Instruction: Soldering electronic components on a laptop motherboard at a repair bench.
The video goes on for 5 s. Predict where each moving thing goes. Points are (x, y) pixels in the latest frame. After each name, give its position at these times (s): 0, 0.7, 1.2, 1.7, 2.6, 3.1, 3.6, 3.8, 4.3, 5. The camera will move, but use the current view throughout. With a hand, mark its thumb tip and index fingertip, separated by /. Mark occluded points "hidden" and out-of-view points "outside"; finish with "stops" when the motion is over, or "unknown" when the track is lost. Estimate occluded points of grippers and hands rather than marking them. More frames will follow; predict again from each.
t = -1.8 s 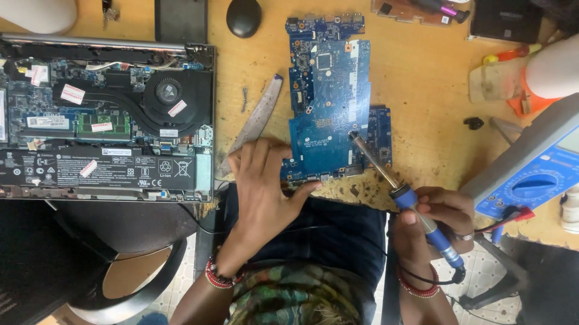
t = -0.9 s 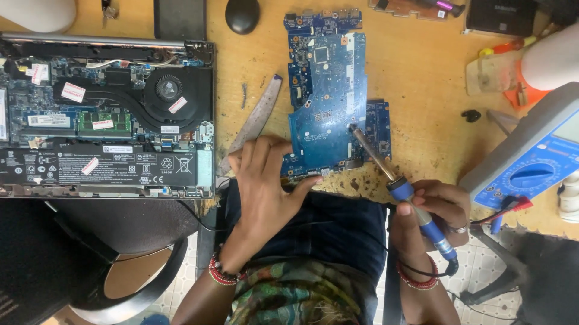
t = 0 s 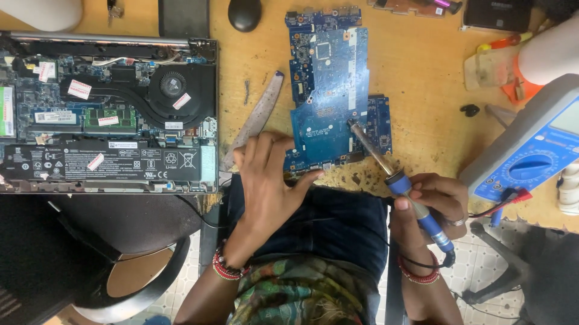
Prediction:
blue-handled soldering iron: (403, 188) (402, 189) (403, 189) (404, 189) (392, 186) stops
teal-blue laptop motherboard with white labels: (333, 100) (333, 101) (332, 99) (334, 99) (322, 88) stops
right hand: (402, 197)/(414, 200) (402, 196)/(414, 201) (402, 197)/(414, 200) (403, 196)/(416, 202) (384, 207)/(406, 202) (379, 205)/(399, 199) (381, 204)/(401, 198) stops

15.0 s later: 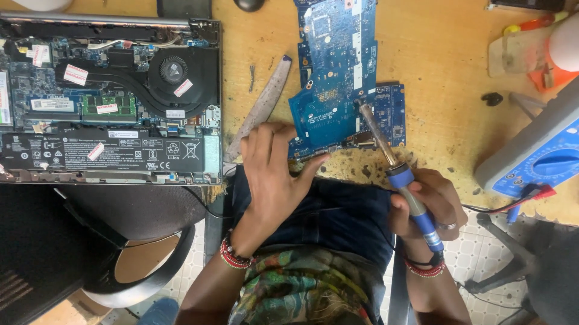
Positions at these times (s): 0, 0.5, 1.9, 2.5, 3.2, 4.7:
blue-handled soldering iron: (402, 179) (400, 179) (378, 182) stops
right hand: (394, 199)/(415, 192) (391, 201)/(413, 192) (379, 201)/(395, 190) (376, 201)/(393, 188) stops

